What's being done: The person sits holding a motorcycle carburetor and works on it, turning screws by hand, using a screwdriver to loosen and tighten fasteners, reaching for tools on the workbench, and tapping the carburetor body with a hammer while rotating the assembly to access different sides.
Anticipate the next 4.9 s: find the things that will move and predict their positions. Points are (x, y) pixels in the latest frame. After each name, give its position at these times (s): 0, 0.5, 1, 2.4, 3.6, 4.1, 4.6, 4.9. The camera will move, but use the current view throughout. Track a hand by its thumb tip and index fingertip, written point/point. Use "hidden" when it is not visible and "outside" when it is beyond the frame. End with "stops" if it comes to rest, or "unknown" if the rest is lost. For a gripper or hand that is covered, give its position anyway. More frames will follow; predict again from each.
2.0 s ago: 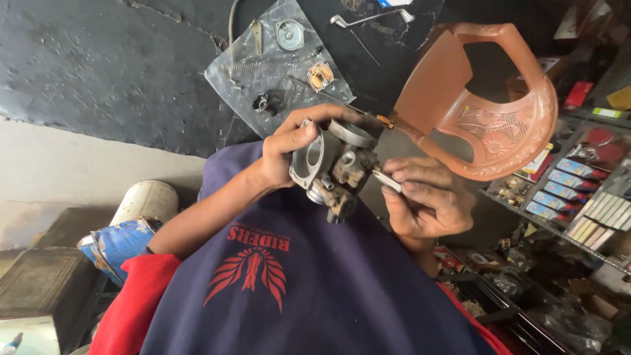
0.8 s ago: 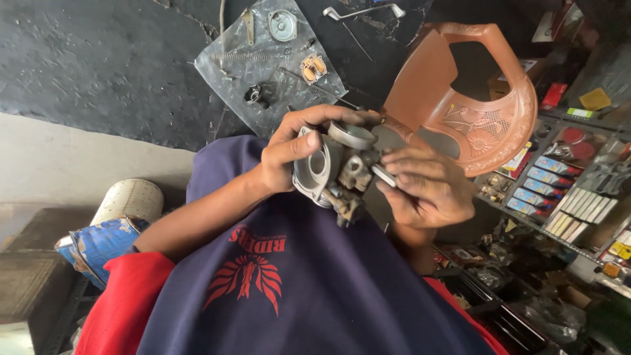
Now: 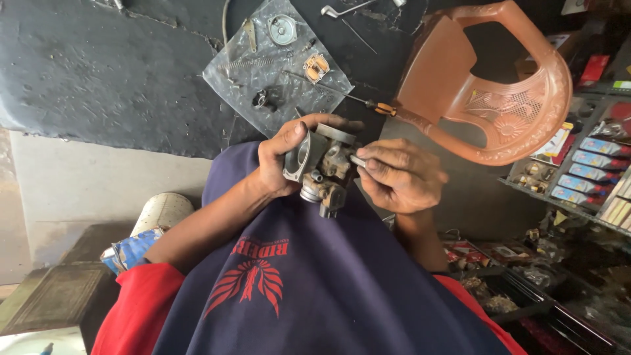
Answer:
grey metal carburetor: (323, 166) (312, 152) (290, 153) (301, 157) (302, 158) (302, 155) (298, 153) (284, 141)
short steel screwdriver bit: (359, 161) (339, 144) (319, 144) hidden (333, 154) (330, 152) (327, 150) (317, 138)
silver offset ring spanner: (361, 5) (361, 5) (358, 30) (347, 173) (356, 179) (353, 178) (376, 120) (368, 130)
left hand: (296, 126)/(346, 121) (283, 109)/(332, 110) (259, 114)/(305, 113) (282, 112)/(316, 125) (286, 115)/(321, 130) (289, 114)/(321, 128) (279, 112)/(319, 129) (249, 106)/(300, 112)
right hand: (358, 164)/(371, 160) (381, 52)/(377, 39) (368, 43)/(367, 30) (374, 164)/(360, 158) (376, 175)/(369, 166) (375, 174)/(368, 163) (384, 135)/(390, 115) (362, 138)/(368, 127)

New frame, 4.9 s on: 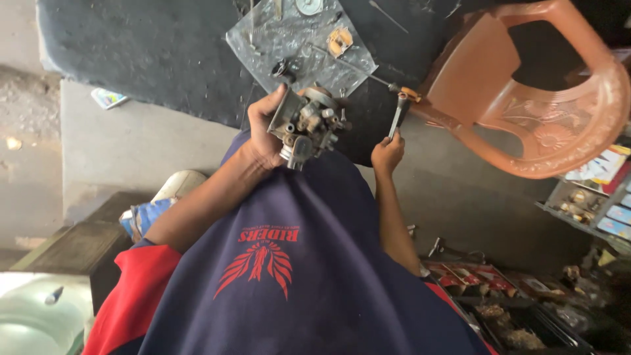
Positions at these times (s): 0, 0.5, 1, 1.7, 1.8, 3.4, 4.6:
grey metal carburetor: (309, 124) (280, 139) (233, 123) (197, 78) (191, 75) (210, 61) (304, 185)
short steel screwdriver bit: (343, 125) (313, 129) (266, 109) (212, 86) (206, 83) (232, 60) (342, 193)
silver offset ring spanner: (393, 128) (368, 120) (379, 137) stops
T-handle socket wrench with yellow grip: hidden hidden hidden outside outside hidden (469, 264)
left hand: (278, 83)/(329, 96) (237, 105)/(294, 102) (194, 99)/(238, 91) (194, 51)/(229, 76) (189, 47)/(225, 73) (202, 27)/(242, 49) (292, 203)/(315, 138)
right hand: (385, 138)/(392, 128) (360, 123)/(369, 119) (342, 81)/(345, 78) outside outside unknown

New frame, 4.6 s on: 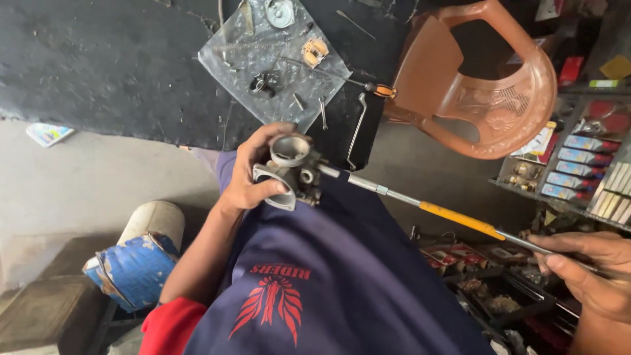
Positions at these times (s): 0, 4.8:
grey metal carburetor: (291, 173) (328, 174)
short steel screwdriver bit: (329, 172) (350, 168)
T-handle socket wrench with yellow grip: (461, 220) (491, 190)
left hand: (283, 190)/(291, 127) (311, 177)/(341, 142)
right hand: (554, 258)/(541, 239) (600, 233)/(614, 225)

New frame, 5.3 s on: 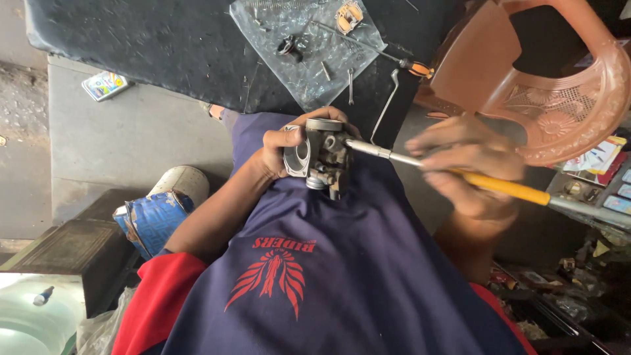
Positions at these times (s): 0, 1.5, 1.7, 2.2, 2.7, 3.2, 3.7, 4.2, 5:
grey metal carburetor: (319, 155) (292, 132) (307, 127) (316, 128) (330, 131) (346, 137) (345, 137) (365, 134) (374, 172)
short steel screwdriver bit: (350, 143) hidden hidden hidden hidden (378, 146) (367, 145) (402, 139) (435, 221)
T-handle socket wrench with yellow grip: (498, 185) (438, 96) (422, 88) (359, 75) stops
left hand: (295, 135)/(346, 124) (262, 99)/(318, 106) (271, 93)/(327, 102) (278, 98)/(332, 95) (299, 101)/(347, 95) (323, 102)/(371, 101) (322, 102)/(374, 104) (343, 87)/(391, 100) (332, 132)/(421, 129)
right hand: (443, 163)/(441, 164) (415, 107)/(406, 112) (401, 101)/(390, 112) (354, 98)/(362, 99) (334, 104)/(336, 106) (383, 145)/(389, 137) (371, 145)/(374, 135) (408, 139)/(406, 125) (447, 240)/(471, 222)

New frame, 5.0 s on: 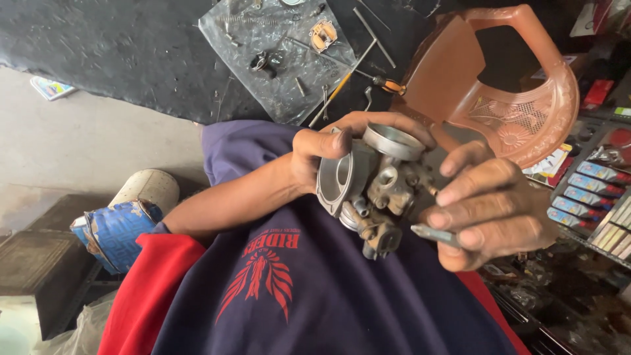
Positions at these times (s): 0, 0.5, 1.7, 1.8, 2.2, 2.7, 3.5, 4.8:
grey metal carburetor: (376, 185) (369, 190) (369, 174) (366, 171) (360, 156) (305, 139) (309, 116) (308, 129)
short steel screwdriver bit: (435, 235) (426, 250) (400, 198) (394, 194) (386, 174) (361, 154) (337, 132) (336, 134)
silver offset ring spanner: (389, 122) (389, 122) (389, 122) (389, 122) (389, 122) (389, 122) (403, 112) (394, 168)
left hand: (339, 145)/(419, 145) (333, 153)/(421, 157) (349, 138)/(407, 134) (346, 133)/(403, 132) (345, 112)/(395, 123) (274, 99)/(334, 111) (283, 72)/(337, 98) (302, 77)/(338, 119)
right hand: (447, 253)/(471, 236) (434, 271)/(463, 256) (405, 208)/(416, 197) (402, 209)/(412, 195) (388, 180)/(395, 162) (372, 115)/(372, 117) (399, 136)/(401, 114) (362, 175)/(362, 158)

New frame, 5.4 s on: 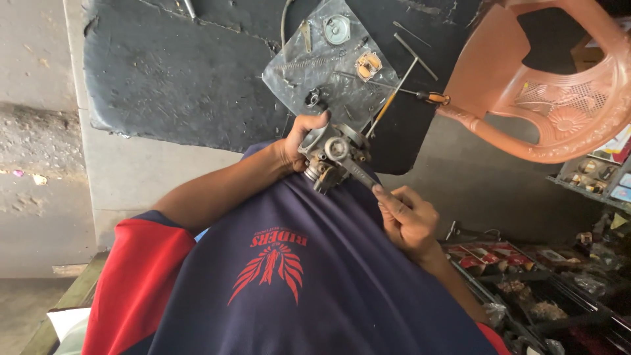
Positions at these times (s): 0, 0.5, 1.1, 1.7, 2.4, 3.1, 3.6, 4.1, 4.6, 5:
silver offset ring spanner: (373, 183) (363, 181) (455, 220) (388, 181) (374, 181) (386, 194) (371, 197) (415, 212) (444, 157) (392, 138)
left hand: (323, 110)/(357, 137) (319, 108)/(358, 136) (316, 111)/(357, 139) (320, 113)/(355, 144) (321, 110)/(359, 144) (321, 112)/(358, 141) (321, 112)/(351, 138) (319, 104)/(354, 135) (320, 111)/(356, 142) (309, 107)/(356, 130)
right hand: (378, 198)/(377, 185) (374, 200)/(369, 186) (393, 203)/(388, 189) (404, 201)/(400, 188) (386, 200)/(383, 185) (395, 209)/(392, 195) (385, 208)/(380, 194) (405, 204)/(400, 196) (436, 178)/(446, 158) (389, 144)/(396, 140)

